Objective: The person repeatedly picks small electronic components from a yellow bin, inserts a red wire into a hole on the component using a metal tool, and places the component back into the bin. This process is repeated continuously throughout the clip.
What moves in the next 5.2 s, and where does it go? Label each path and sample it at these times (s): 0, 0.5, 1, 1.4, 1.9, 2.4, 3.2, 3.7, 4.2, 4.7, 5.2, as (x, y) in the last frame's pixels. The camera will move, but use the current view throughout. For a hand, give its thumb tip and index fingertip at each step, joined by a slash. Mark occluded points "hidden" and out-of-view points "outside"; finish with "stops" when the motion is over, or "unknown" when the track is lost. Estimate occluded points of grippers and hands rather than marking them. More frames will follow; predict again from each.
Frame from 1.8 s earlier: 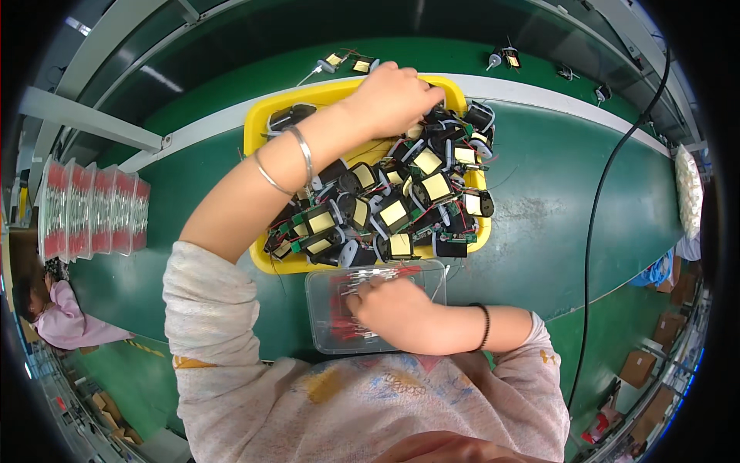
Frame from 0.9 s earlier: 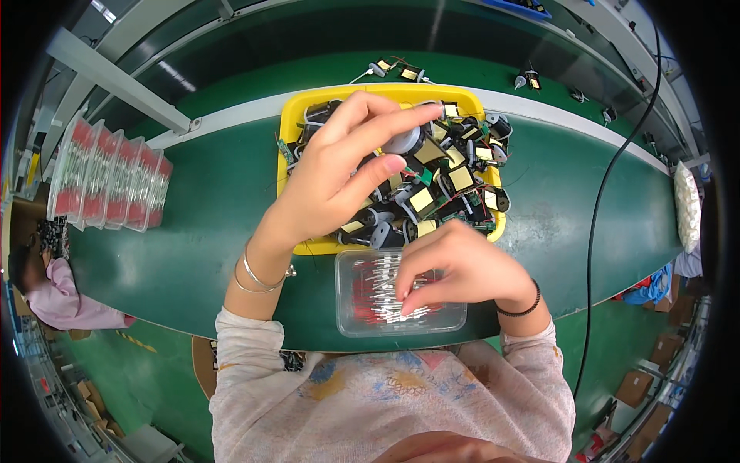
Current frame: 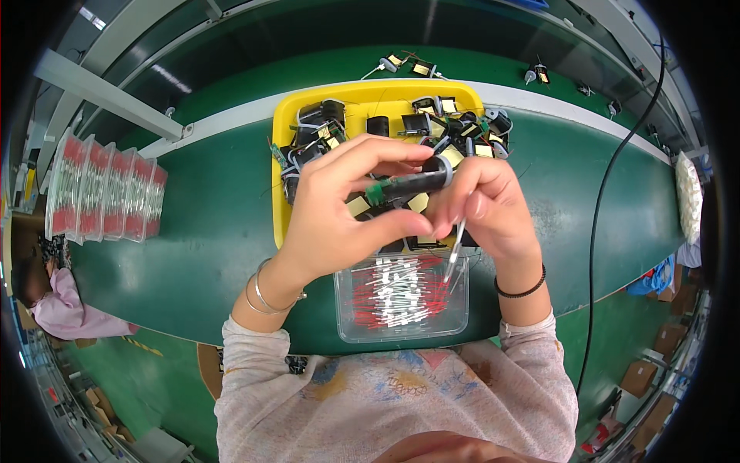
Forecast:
black component with gray cap: (414, 183) (410, 184) (437, 233) (428, 208) (442, 217) (447, 221) (442, 212) (445, 225) (437, 242) (430, 240) (410, 197)
white stem with red wires: (456, 247) (488, 196) (500, 198) (574, 200) (537, 241) (539, 240) (517, 249) (505, 254) (470, 246) (463, 240) (475, 179)
left hand: (426, 212)/(422, 153) (409, 218)/(414, 157) (431, 287)/(441, 228) (429, 248)/(424, 184) (433, 240)/(424, 196) (431, 236)/(426, 201) (428, 233)/(411, 191) (428, 237)/(424, 200) (427, 286)/(394, 239) (425, 256)/(404, 230) (405, 201)/(388, 190)
right hand: (469, 204)/(457, 216) (518, 163)/(504, 167) (487, 197)/(491, 170) (552, 214)/(568, 193) (506, 257)/(524, 235) (503, 251)/(525, 234) unknown

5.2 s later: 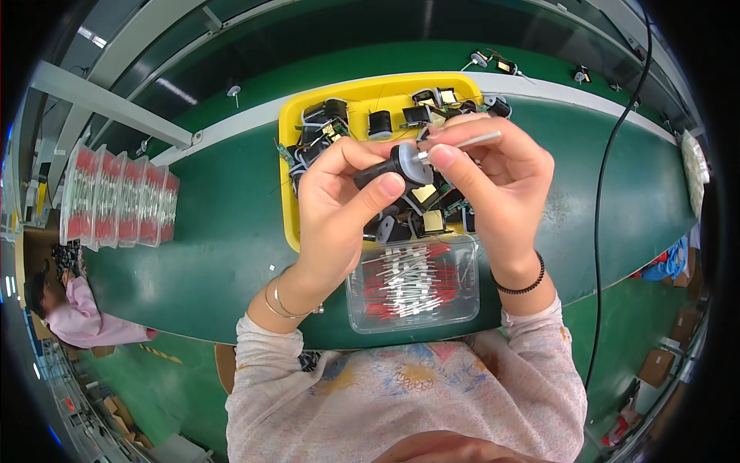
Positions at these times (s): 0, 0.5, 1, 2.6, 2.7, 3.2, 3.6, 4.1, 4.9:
black component with gray cap: (395, 169) (420, 199) (420, 192) (427, 38) stops
black component with gray cap: (379, 124) (379, 124) (379, 124) (368, 105) (388, 132) (383, 160) (406, 214) (407, 219) (405, 179)
white stem with red wires: (453, 146) (459, 239) (434, 236) (432, 48) stops
white stem with red wires: hidden hidden hidden (413, 275) (460, 231) (463, 176) (453, 175) (482, 181) (527, 202)
left hand: (400, 182)/(384, 173) (404, 207)/(395, 188) (402, 183)/(395, 173) (367, 116)/(347, 91) (391, 168)/(370, 79) (395, 194)/(393, 128) (419, 237)/(404, 195) (413, 261)/(434, 209) (420, 206)/(406, 150)
right hand: (431, 156)/(438, 130) (416, 200)/(413, 159) (439, 183)/(427, 150) (425, 285)/(421, 268) (457, 242)/(455, 215) (473, 156)/(464, 141) (449, 178)/(448, 161) (450, 210)/(447, 167) (508, 211)/(523, 178)

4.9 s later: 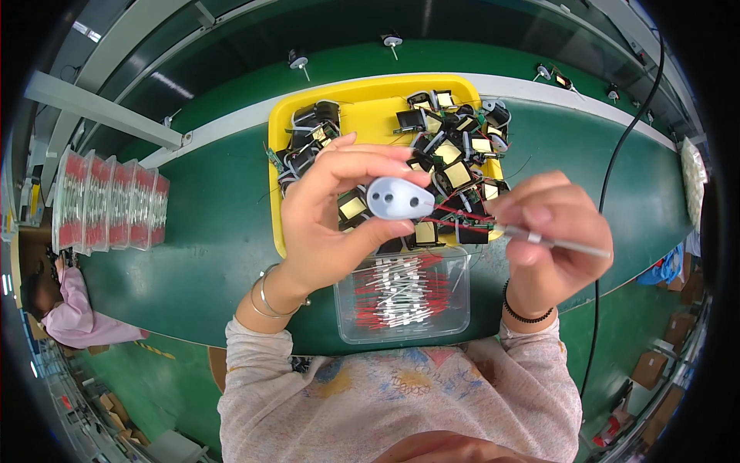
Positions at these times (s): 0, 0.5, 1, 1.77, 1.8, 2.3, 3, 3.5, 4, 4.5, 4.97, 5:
black component with gray cap: (398, 199) (404, 215) (401, 210) (405, 208) (404, 209) (394, 191) (358, 194) (335, 196) (388, 176) (390, 180) (367, 116) (362, 105)
white stem with red wires: (526, 236) (494, 251) (475, 264) (466, 262) (465, 263) hidden hidden hidden (446, 156) (454, 160) (400, 79) (395, 68)
left hand: (413, 226)/(400, 169) (406, 221)/(396, 186) (403, 209)/(404, 186) (404, 208)/(407, 184) (404, 208)/(407, 185) (391, 196)/(380, 152) (358, 192)/(326, 142) (312, 195)/(303, 151) (378, 192)/(376, 142) (375, 194)/(371, 155) (341, 103)/(358, 86) (339, 92)/(355, 77)
right hand: (505, 245)/(524, 209) (466, 257)/(495, 229) (449, 269)/(478, 246) (449, 254)/(462, 237) (448, 253)/(460, 237) (408, 219)/(418, 199) (375, 203)/(394, 197) (389, 232)/(404, 236) (442, 180)/(441, 124) (424, 160)/(426, 148) (523, 105)/(517, 68) (549, 107)/(542, 68)

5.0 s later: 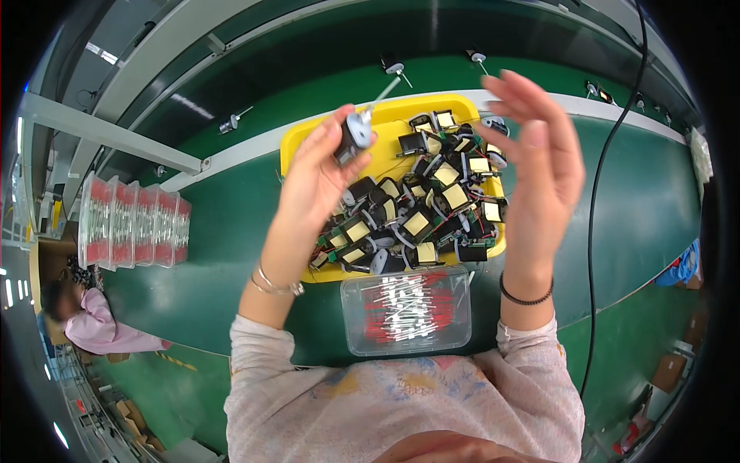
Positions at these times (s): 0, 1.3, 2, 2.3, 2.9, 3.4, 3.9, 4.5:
black component with gray cap: (353, 135) hidden (375, 93) stops
black component with gray cap: (412, 144) (336, 186) (346, 234) (363, 228) (365, 252) (381, 266) (385, 235) (385, 251)
white stem with red wires: hidden hidden (401, 294) (414, 251) (425, 210) (420, 228) (479, 248) (458, 285)
left hand: (332, 124)/(349, 107) (319, 160)/(352, 137) (347, 244)/(346, 199) (347, 225)/(357, 190) (355, 268)/(380, 233) (375, 285)/(394, 253) (384, 264)/(386, 212) (388, 267)/(391, 226)
right hand: (516, 122)/(510, 83) (424, 302)/(416, 294) (411, 300)/(410, 286) (430, 238)/(414, 236) (441, 205)/(433, 188) (412, 234)/(412, 223) (464, 252)/(500, 240) (438, 289)/(468, 275)

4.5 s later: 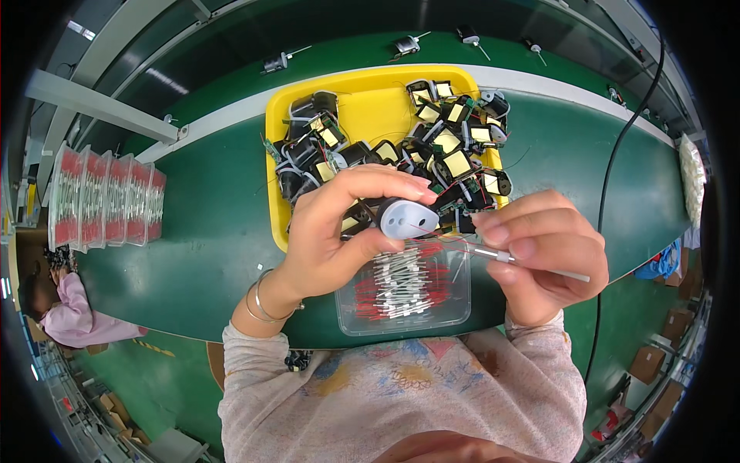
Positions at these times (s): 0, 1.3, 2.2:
black component with gray cap: (402, 219) (396, 214) (399, 238)
white stem with red wires: (499, 256) (451, 262) (425, 240)
left hand: (403, 238)/(413, 190) (403, 235)/(401, 186) (407, 264)/(399, 212)
right hand: (475, 260)/(512, 244) (447, 265)/(474, 263) (442, 266)/(448, 242)

